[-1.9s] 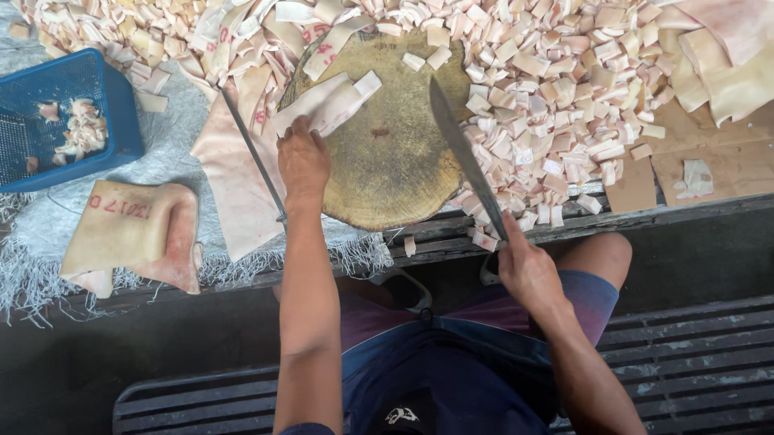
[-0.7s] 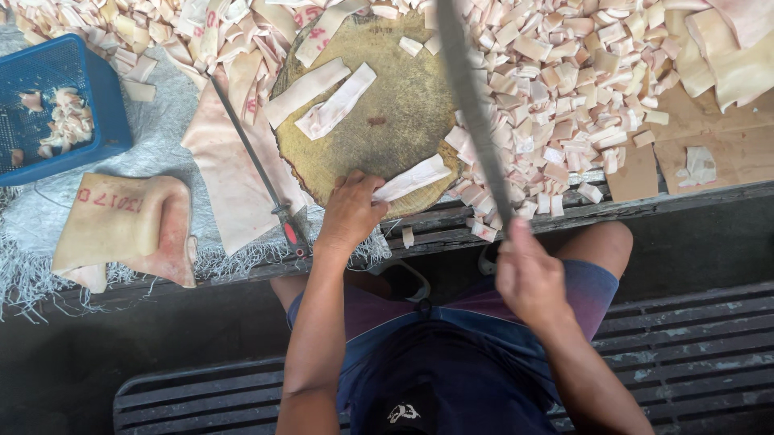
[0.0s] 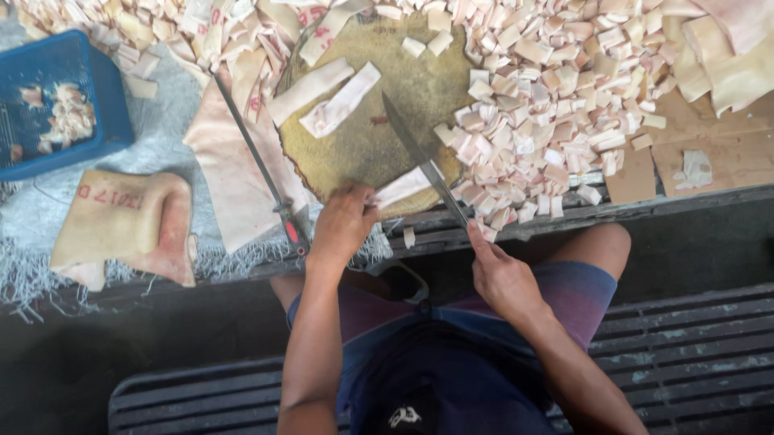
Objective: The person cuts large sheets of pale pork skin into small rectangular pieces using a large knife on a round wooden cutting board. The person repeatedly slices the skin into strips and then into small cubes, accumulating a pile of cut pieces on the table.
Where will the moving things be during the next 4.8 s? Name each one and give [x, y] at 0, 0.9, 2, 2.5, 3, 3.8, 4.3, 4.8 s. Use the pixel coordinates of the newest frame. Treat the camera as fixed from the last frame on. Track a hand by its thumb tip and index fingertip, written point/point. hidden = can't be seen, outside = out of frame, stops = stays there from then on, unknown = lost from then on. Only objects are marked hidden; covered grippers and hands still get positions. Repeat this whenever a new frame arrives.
large knife: [435, 179] [473, 145] [420, 211] [462, 153] [466, 155] [447, 171] [441, 183] [430, 183]
pale pork skin strip: [340, 100] [340, 100] [340, 100] [347, 107] [375, 147] [405, 197] stops
left hand: [372, 211]/[370, 195] [374, 206]/[376, 201] [290, 156]/[289, 141] [347, 143]/[327, 117] [361, 176]/[368, 149] [397, 214]/[396, 187] [385, 231]/[381, 202] [386, 223]/[386, 201]
right hand: [479, 259]/[474, 219] [503, 268]/[515, 233] [475, 291]/[477, 250] [500, 233]/[506, 196] [503, 234]/[507, 197] [491, 262]/[491, 222] [486, 263]/[482, 222] [478, 270]/[473, 229]

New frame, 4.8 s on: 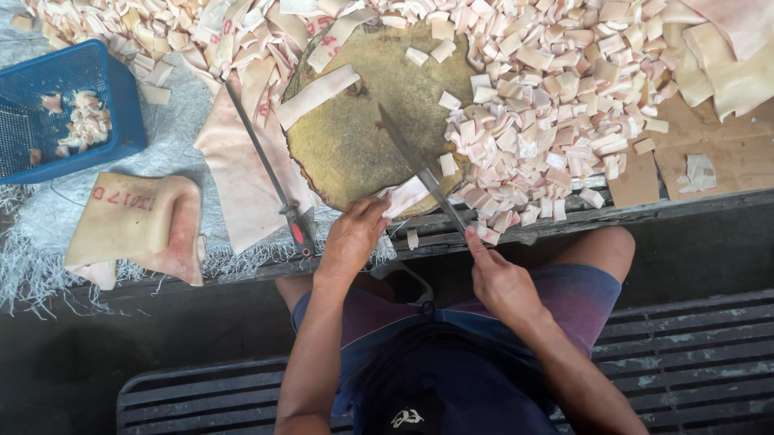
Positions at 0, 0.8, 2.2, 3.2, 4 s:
large knife: [432, 184] [451, 150] [404, 220] [464, 159] [439, 178]
pale pork skin strip: [317, 95] [317, 95] [306, 98] [403, 161] [413, 189]
left hand: [388, 223]/[387, 201] [390, 220]/[386, 203] [295, 143]/[289, 117] [389, 181]/[397, 160] [405, 205]/[405, 182]
right hand: [480, 270]/[475, 229] [498, 265]/[502, 229] [472, 289]/[463, 250] [504, 239]/[503, 200] [487, 256]/[481, 215]

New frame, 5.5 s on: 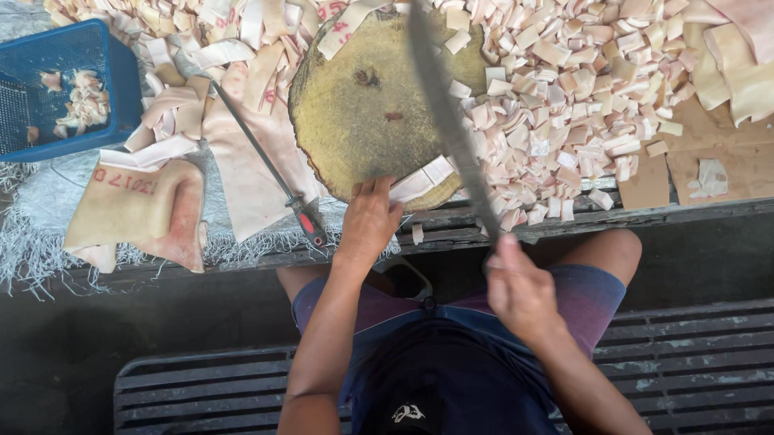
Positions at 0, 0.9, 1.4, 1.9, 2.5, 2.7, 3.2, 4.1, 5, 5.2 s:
large knife: [460, 145] [443, 153] [430, 179] [472, 156] [417, 127] [425, 126] [435, 125] stops
pale pork skin strip: [414, 184] [406, 186] [399, 191] hidden hidden hidden hidden hidden hidden hidden
heap of small pork skin pieces: [553, 123] [553, 123] [553, 123] [553, 123] [553, 123] [553, 123] [573, 101] [599, 41] [598, 79] [600, 73]
left hand: [398, 206]/[390, 178] [396, 207]/[389, 181] [386, 211]/[373, 184] [409, 200]/[404, 172] [469, 173]/[450, 140] [478, 175]/[467, 136] [512, 149]/[556, 108] outside [535, 116]/[556, 88] [526, 121]/[553, 88]
right hand: [495, 263]/[501, 227] [496, 265]/[498, 227] [480, 264]/[481, 223] [519, 222]/[519, 189] [443, 175]/[450, 146] [475, 185]/[475, 164] [499, 167]/[553, 137] outside [484, 218]/[496, 187] [482, 206]/[485, 173]

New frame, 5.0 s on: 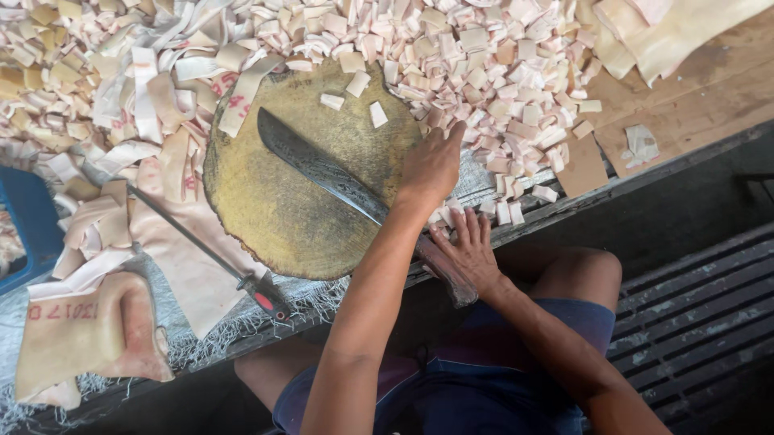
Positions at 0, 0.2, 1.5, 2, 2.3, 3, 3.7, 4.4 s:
large knife: [360, 197] [360, 197] [360, 197] [359, 200] [360, 202] [366, 195] [360, 198] [456, 168]
long pinkish pork skin sheet: [187, 248] [187, 248] [187, 248] [200, 240] [202, 240] [106, 279] outside [311, 176]
heap of small pork skin pieces: [496, 103] [495, 97] [478, 110] stops
left hand: [446, 154]/[458, 123] [440, 161]/[454, 125] [387, 184]/[386, 158] [239, 293]/[202, 326] [216, 288]/[206, 292] [28, 328]/[9, 326] outside [338, 214]/[264, 182]
right hand: [435, 254]/[435, 225] [430, 243]/[423, 211] [413, 228]/[422, 198] [403, 242]/[409, 239] [403, 241]/[404, 238] [402, 238]/[403, 239] [400, 240]/[401, 239] [473, 232]/[469, 225]

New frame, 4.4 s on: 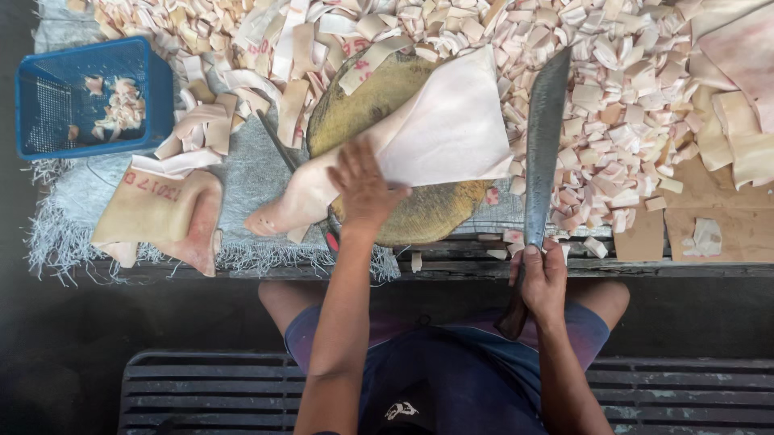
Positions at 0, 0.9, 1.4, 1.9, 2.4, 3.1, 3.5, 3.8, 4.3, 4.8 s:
large knife: [539, 181] [463, 206] [455, 202] [447, 208] [447, 212] [467, 247] [426, 191] [425, 181] [414, 193] [428, 215]
long pinkish pork skin sheet: [399, 145] [393, 175] [390, 167] [388, 179] [390, 189] [392, 188] [376, 204] [372, 206] [337, 233] [322, 207]
left hand: [412, 186]/[361, 135] [409, 242]/[391, 194] [386, 202]/[391, 193] [388, 229]/[392, 221] [396, 243]/[400, 226] [387, 222]/[383, 209] [382, 237]/[379, 224] [382, 239]/[377, 224] [368, 232]/[365, 221] [300, 203]/[303, 203]
right hand: [528, 247]/[526, 240] [491, 277]/[498, 245] [488, 271]/[491, 232] [489, 287]/[485, 251] [486, 292]/[485, 255] [507, 325]/[508, 288] [464, 276]/[465, 240] [476, 267]/[477, 233] [468, 285]/[464, 247] [470, 290]/[467, 249]

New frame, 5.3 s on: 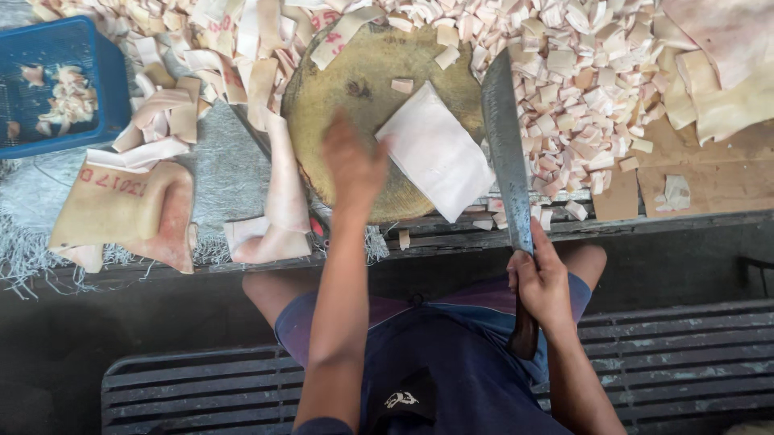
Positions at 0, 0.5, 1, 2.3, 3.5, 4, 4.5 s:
large knife: [513, 193] [520, 192] [446, 171] [446, 148] [434, 174] [398, 162] [393, 161]
rectangular white pork skin piece: [435, 151] [450, 152] [371, 189] [385, 180] [372, 192] [377, 176] [381, 176]
left hand: [390, 140]/[342, 108] [431, 126]/[419, 115] [338, 210]/[317, 201] [364, 193]/[349, 183] [355, 197]/[348, 190] [367, 189]/[357, 192] [366, 190]/[359, 189]
right hand: [521, 258]/[531, 221] [525, 255]/[537, 221] [476, 255]/[481, 217] [476, 229]/[476, 190] [476, 244]/[473, 207] [450, 241]/[443, 203] [461, 234]/[452, 199]

